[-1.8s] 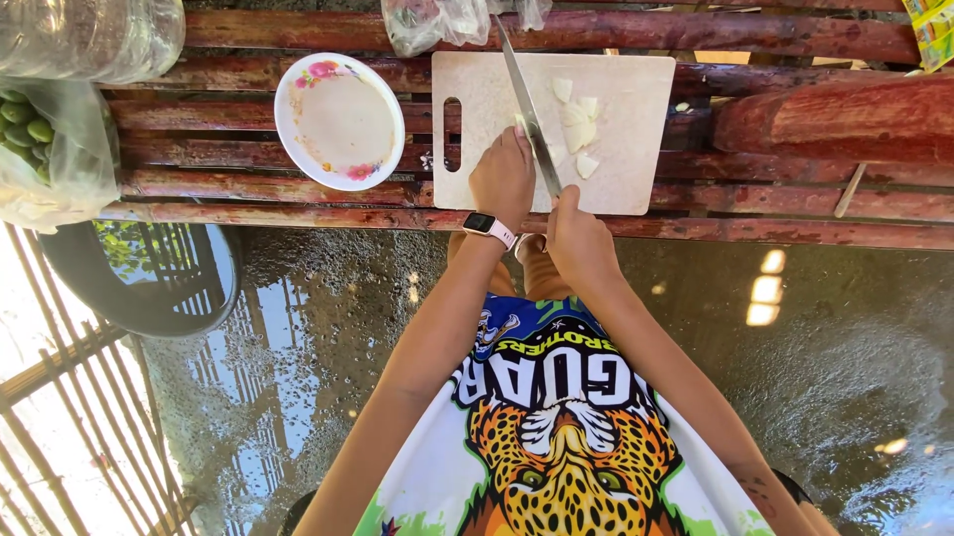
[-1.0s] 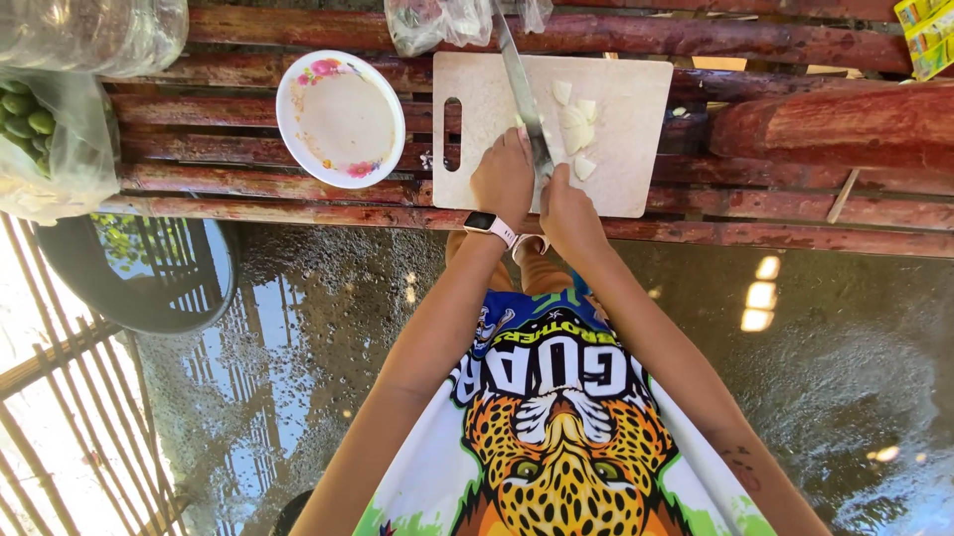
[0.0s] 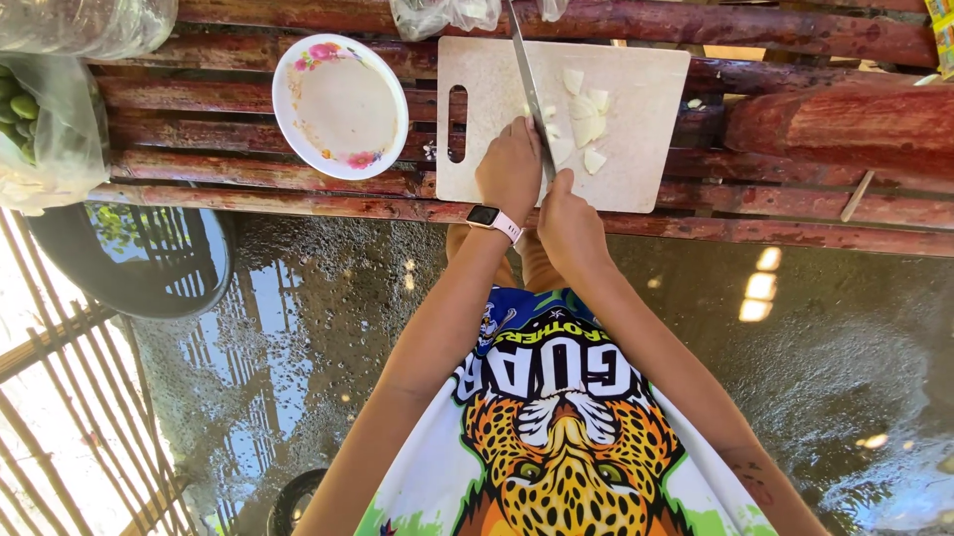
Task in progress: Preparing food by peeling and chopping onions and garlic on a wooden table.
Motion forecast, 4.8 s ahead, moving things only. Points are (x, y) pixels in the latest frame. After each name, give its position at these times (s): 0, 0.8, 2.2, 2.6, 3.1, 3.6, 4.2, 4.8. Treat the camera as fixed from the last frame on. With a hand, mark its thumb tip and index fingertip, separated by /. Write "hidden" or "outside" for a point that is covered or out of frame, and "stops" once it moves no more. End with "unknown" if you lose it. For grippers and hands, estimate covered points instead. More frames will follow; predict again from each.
kitchen knife with blue handle: (537, 119) (579, 153) (675, 231) (614, 237) (580, 215) (561, 189) outside outside
chopped white onion pieces: (575, 122) (575, 122) (575, 122) (577, 160) (545, 147) (533, 130) outside outside
left hand: (530, 123)/(525, 134) (511, 177)/(504, 153) (551, 196)/(568, 152) (565, 170)/(586, 131) (520, 132)/(532, 107) (506, 109)/(530, 79) outside outside
right hand: (548, 200)/(560, 190) (599, 216)/(627, 199) (695, 274)/(686, 271) (631, 276)/(623, 278) (604, 263)/(597, 268) (589, 260)/(596, 252) (582, 23)/(586, 1) outside

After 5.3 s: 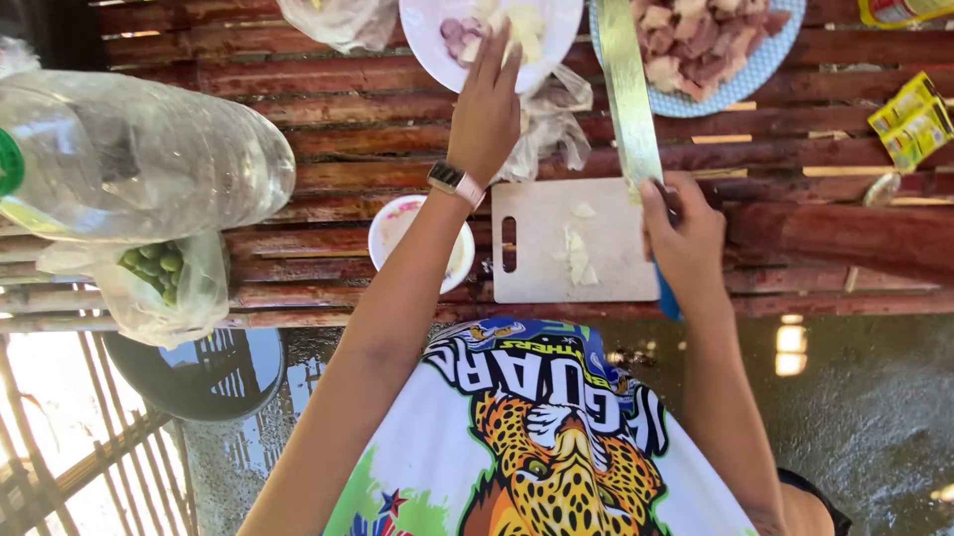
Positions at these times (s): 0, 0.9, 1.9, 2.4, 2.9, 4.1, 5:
kitchen knife with blue handle: (639, 149) (614, 321) (557, 250) (509, 115) (537, 66) (519, 276) (521, 132)
chopped white onion pieces: (516, 30) (568, 260) (527, 154) (473, 29) (461, 23) outside outside
left hand: (501, 87)/(511, 39) (550, 258)/(560, 222) (515, 175)/(510, 133) (475, 15)/outside outside (452, 249)/(447, 205) (456, 67)/outside
right hand: (646, 192)/(645, 188) (632, 358)/(623, 359) (571, 282)/(565, 295) (523, 149)/(518, 162) (547, 115)/(546, 125) (544, 304)/(541, 316) (539, 152)/(533, 172)

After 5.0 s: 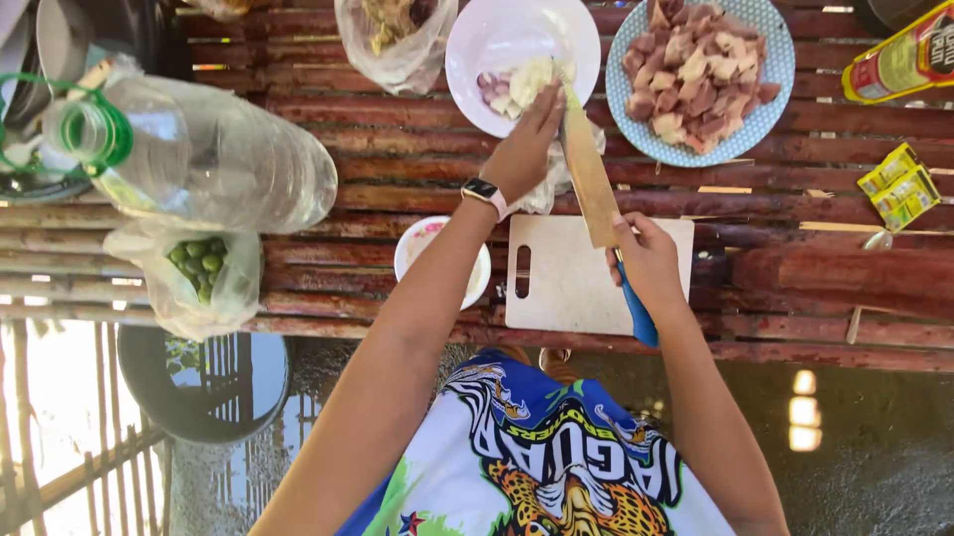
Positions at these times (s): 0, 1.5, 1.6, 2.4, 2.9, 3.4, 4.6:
kitchen knife with blue handle: (598, 201) (425, 272) (358, 289) (222, 281) (233, 268) (74, 333) (184, 261)
left hand: (532, 142)/(561, 87) (420, 227)/(415, 213) (399, 250)/(410, 241) (322, 232)/(322, 232) (331, 238)/(337, 221) (312, 192)/(325, 188) (366, 215)/(381, 213)
right hand: (615, 219)/(607, 236) (519, 258)/(516, 270) (463, 266)/(463, 277) (327, 232)/(336, 238) (325, 232)/(324, 237) (341, 304)/(355, 296) (384, 254)/(387, 249)

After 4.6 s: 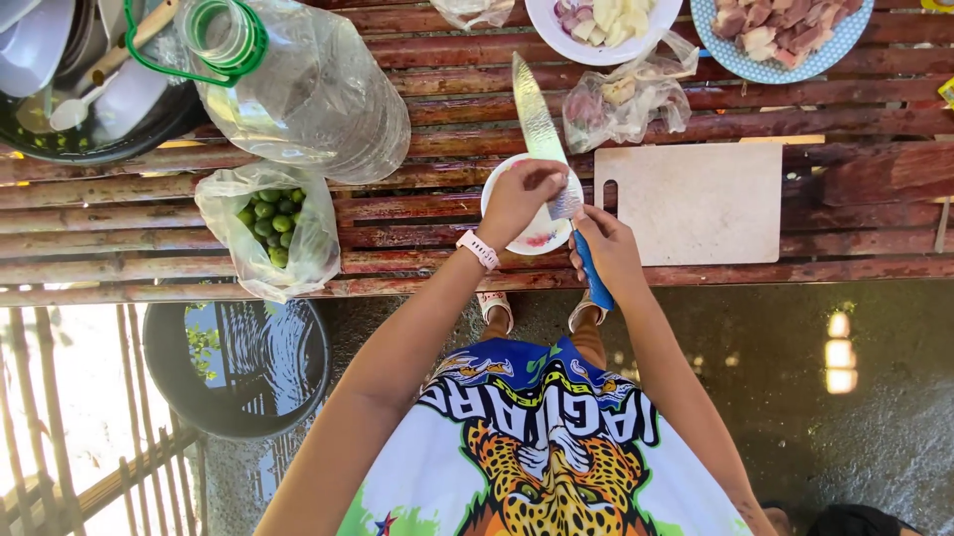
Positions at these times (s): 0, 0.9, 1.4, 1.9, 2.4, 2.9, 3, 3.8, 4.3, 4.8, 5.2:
kitchen knife with blue handle: (560, 179) (554, 239) (694, 277) (779, 276) (727, 242) (723, 235) stops
small whole peeled onion: hidden hidden hidden outside outside outside outside outside (662, 394) (495, 347) (447, 312)
left hand: (556, 174)/(565, 174) (432, 118)/(442, 122) (469, 168)/(467, 151) (521, 226)/(535, 203) (576, 258)/(592, 243) (636, 323)/(660, 319) (639, 330)/(669, 323) (642, 253)/(648, 235) (587, 241)/(585, 215) (580, 254)/(569, 211) (537, 263)/(538, 219)
right hand: (579, 214)/(570, 212) (581, 293)/(567, 263) (663, 327)/(666, 298) (725, 312)/(751, 279) (661, 284)/(682, 260) (789, 253)/(809, 244) (779, 229)/(812, 213) (660, 284)/(673, 252) (613, 238)/(602, 214) (588, 227)/(574, 210) (556, 252)/(559, 238)

